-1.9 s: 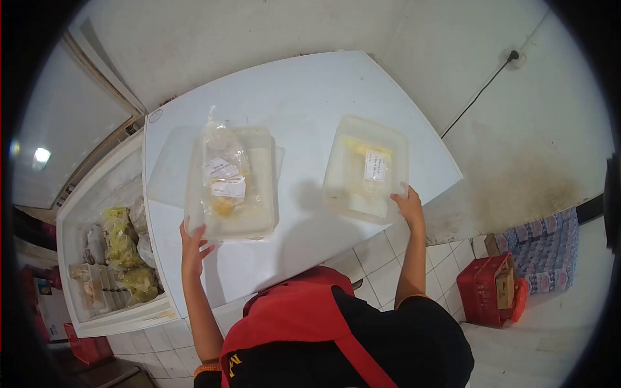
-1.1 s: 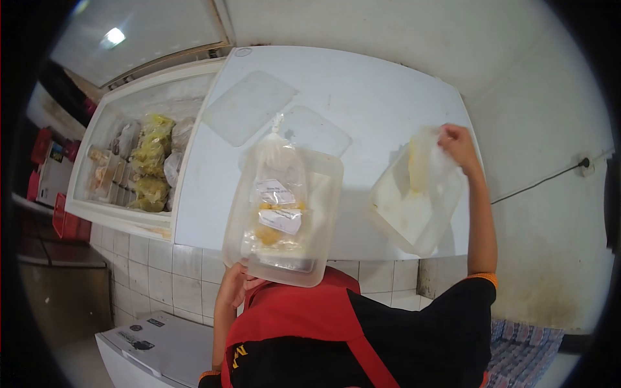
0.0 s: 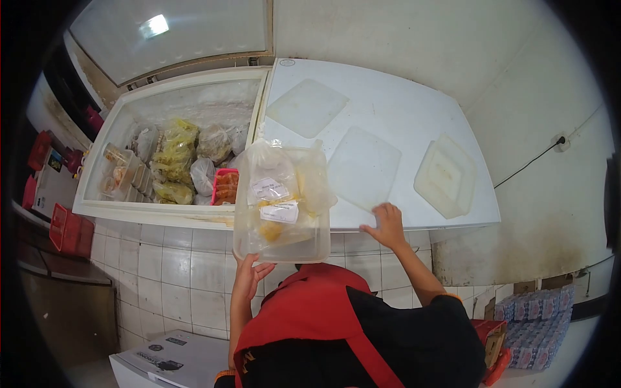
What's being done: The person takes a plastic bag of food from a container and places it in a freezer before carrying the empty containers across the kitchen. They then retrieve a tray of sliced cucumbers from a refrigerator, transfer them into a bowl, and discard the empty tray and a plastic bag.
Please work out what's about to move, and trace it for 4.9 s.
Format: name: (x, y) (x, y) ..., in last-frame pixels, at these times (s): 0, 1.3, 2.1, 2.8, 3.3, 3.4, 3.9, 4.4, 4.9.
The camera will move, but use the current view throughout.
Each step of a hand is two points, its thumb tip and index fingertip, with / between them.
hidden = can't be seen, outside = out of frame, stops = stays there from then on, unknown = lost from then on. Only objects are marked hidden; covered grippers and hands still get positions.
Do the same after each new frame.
large clear plastic food container: (282, 206) (307, 176) (286, 198) (165, 152) (171, 137) stops
translucent plastic container lid: (364, 168) (308, 172) (290, 195) (169, 150) (170, 136) stops
left hand: (256, 256)/(248, 244) (264, 194)/(258, 182) (246, 220)/(239, 223) (119, 195)/(117, 196) (106, 198)/(100, 196) (106, 198)/(101, 197) (107, 202)/(104, 200) (110, 211)/(102, 210) (249, 167)/(253, 162)
right hand: (366, 227)/(377, 210) (355, 195)/(357, 183) (330, 212)/(322, 213) (176, 160)/(178, 163) (177, 137)/(176, 139) (176, 138)/(176, 140) (168, 159)/(169, 156) (245, 180)/(247, 178) (429, 176)/(450, 197)

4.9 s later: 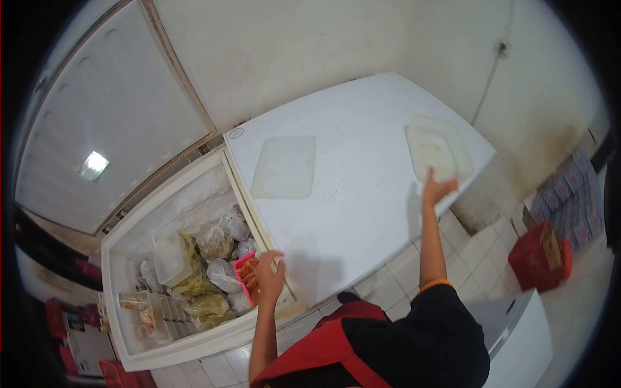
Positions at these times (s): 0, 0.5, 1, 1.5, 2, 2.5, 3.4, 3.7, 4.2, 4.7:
shallow translucent plastic container: (438, 151) (409, 153) (344, 161) (310, 202) (204, 272) (138, 380) outside outside outside outside
translucent plastic container lid: (284, 167) (272, 194) (281, 161) (312, 193) (196, 265) (133, 372) outside outside outside outside
white chest freezer lid: (109, 126) (109, 126) (109, 126) (109, 126) (109, 126) (109, 126) (62, 208) (81, 219) (144, 289) (134, 303)
left hand: (281, 262)/(281, 256) (261, 215)/(251, 221) (245, 187)/(222, 190) (259, 274)/(254, 268) (184, 322)/(187, 307) outside outside outside outside outside
right hand: (431, 168)/(458, 173) (439, 167)/(443, 163) (369, 165)/(374, 152) (336, 226)/(344, 210) (229, 280)/(226, 259) (192, 72)/(196, 65) unknown

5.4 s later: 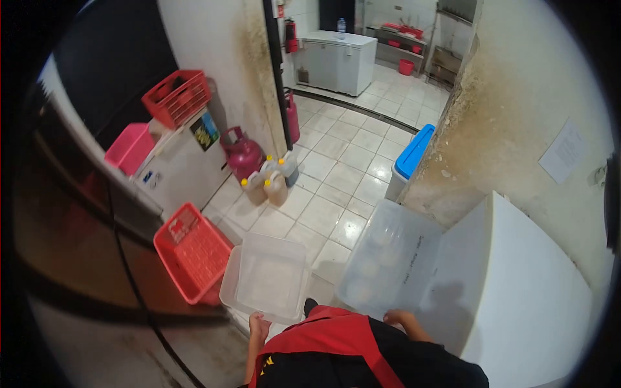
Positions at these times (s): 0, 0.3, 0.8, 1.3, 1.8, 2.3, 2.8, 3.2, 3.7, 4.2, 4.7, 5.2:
shallow translucent plastic container: (266, 281) (260, 194) (318, 101) (364, 82) (413, 75) (451, 85) (499, 100) (520, 115) (544, 138) (558, 149) (568, 164) (576, 171)
translucent plastic container lid: (272, 275) (265, 190) (321, 99) (366, 81) (416, 76) (453, 86) (501, 102) (521, 116) (545, 139) (558, 150) (569, 164) (576, 171)
left hand: (262, 316)/(265, 310) (250, 221)/(254, 219) (304, 109)/(306, 111) (353, 83)/(354, 86) (402, 74)/(402, 75) (443, 81)/(444, 84) (491, 97)/(491, 98) (514, 112)/(514, 113) (540, 134)/(538, 136) (555, 146)/(555, 147) (566, 161)/(565, 162) (574, 168)/(574, 169)
right hand: (382, 322)/(384, 320) (307, 189)/(305, 186) (395, 253)/(395, 258) (390, 112)/(391, 114) (411, 133)/(409, 136) (462, 105)/(463, 107) (482, 132)/(480, 132) (520, 139)/(519, 141) (538, 162)/(537, 163) (563, 172)/(562, 172) (569, 187)/(568, 187) (582, 190)/(582, 191)

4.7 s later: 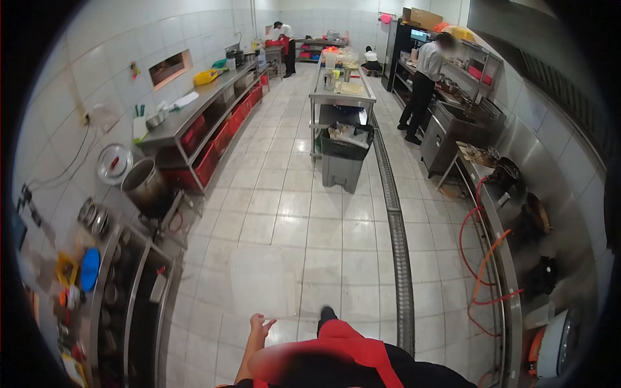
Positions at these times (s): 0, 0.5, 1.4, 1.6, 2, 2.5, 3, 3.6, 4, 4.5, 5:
shallow translucent plastic container: (257, 284) (248, 199) (249, 111) (249, 109) (266, 88) (267, 81) (280, 68) (279, 62) (275, 60) (264, 66) (262, 78)
translucent plastic container lid: (258, 279) (247, 197) (248, 111) (248, 109) (265, 87) (266, 81) (280, 68) (279, 62) (275, 60) (264, 66) (262, 79)
left hand: (260, 316)/(260, 316) (246, 205)/(247, 207) (250, 106)/(251, 108) (249, 104)/(249, 105) (262, 85)/(262, 86) (266, 76)/(266, 78) (277, 65)/(277, 66) (277, 58)/(276, 60) (274, 57)/(273, 58) (267, 61)/(265, 63) (265, 73)/(264, 75)
right hand: (412, 352)/(410, 355) (325, 177)/(324, 177) (288, 101)/(289, 103) (284, 82)/(283, 84) (309, 101)/(309, 103) (293, 66)/(293, 67) (308, 74)/(308, 75) (295, 55)/(295, 55) (300, 60)/(300, 61) (283, 50)/(283, 50) (277, 64)/(277, 65)

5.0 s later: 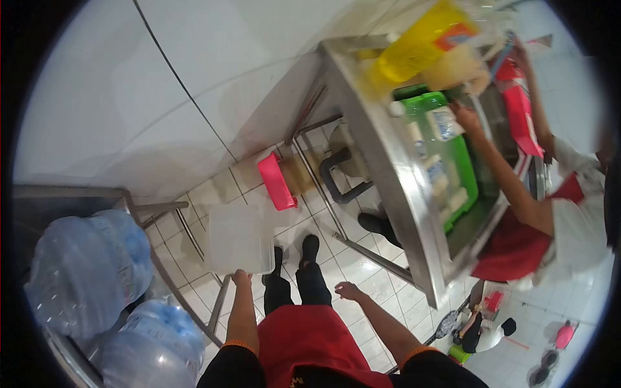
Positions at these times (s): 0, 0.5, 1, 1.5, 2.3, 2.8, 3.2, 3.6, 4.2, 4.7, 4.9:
shallow translucent plastic container: (240, 240) (236, 218) (236, 223) (236, 223) (236, 223) (236, 223) hidden hidden hidden hidden hidden
translucent plastic container lid: (238, 237) (233, 217) (235, 220) (235, 220) (235, 220) (235, 220) hidden hidden hidden hidden hidden
pink plastic tub: (277, 181) (274, 182) (269, 182) (262, 189) (270, 170) (277, 195) (277, 195) (277, 195) hidden hidden hidden
stained yellowish cutting board: (300, 174) (300, 174) (300, 174) (289, 178) (280, 194) (275, 199) (275, 199) (275, 199) hidden hidden hidden
left hand: (239, 268)/(232, 268) (244, 242)/(237, 245) (278, 195)/(269, 188) (269, 199)/(263, 196) (267, 211)/(266, 208) (259, 271)/(259, 268) (303, 360)/(300, 356) (365, 377)/(362, 374) outside (426, 366)/(425, 363) (420, 376)/(419, 373)
right hand: (334, 291)/(335, 286) (281, 196)/(288, 184) (298, 196)/(298, 195) (296, 191)/(296, 191) (290, 207)/(288, 205) (279, 224)/(279, 225) (284, 233)/(283, 236) (261, 252)/(260, 246) outside outside outside

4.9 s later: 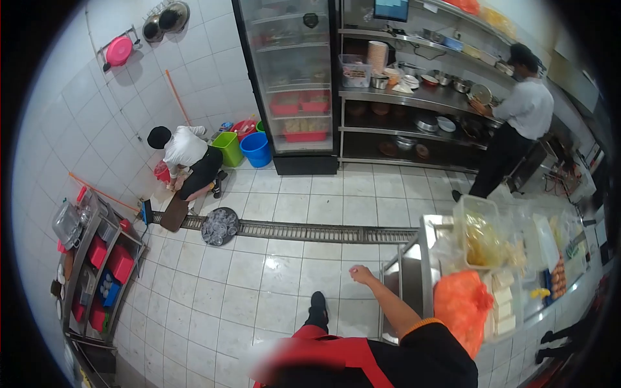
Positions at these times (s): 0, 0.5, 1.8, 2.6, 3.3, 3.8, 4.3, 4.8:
black-framed glass refrigerator door: (293, 70) (293, 70) (286, 47) (357, 53) (356, 65) (367, 76) (278, 63) (300, 49)
pink tray of sliced cucumbers: (314, 102) (314, 102) (314, 102) (314, 102) (314, 105) (261, 129) (230, 150) (294, 143)
left hand: (260, 368)/(260, 370) (254, 217)/(254, 216) (237, 73)/(243, 76) (306, 104)/(308, 106) (309, 107)/(309, 110) (244, 139)/(248, 140) (220, 162)/(224, 162) (277, 152)/(281, 153)
right hand: (352, 273)/(351, 273) (384, 284)/(385, 284) (295, 145)/(297, 145) (300, 97)/(305, 99) (313, 98)/(319, 101) (301, 108)/(305, 109) (249, 114)/(252, 113) (309, 155)/(319, 159)

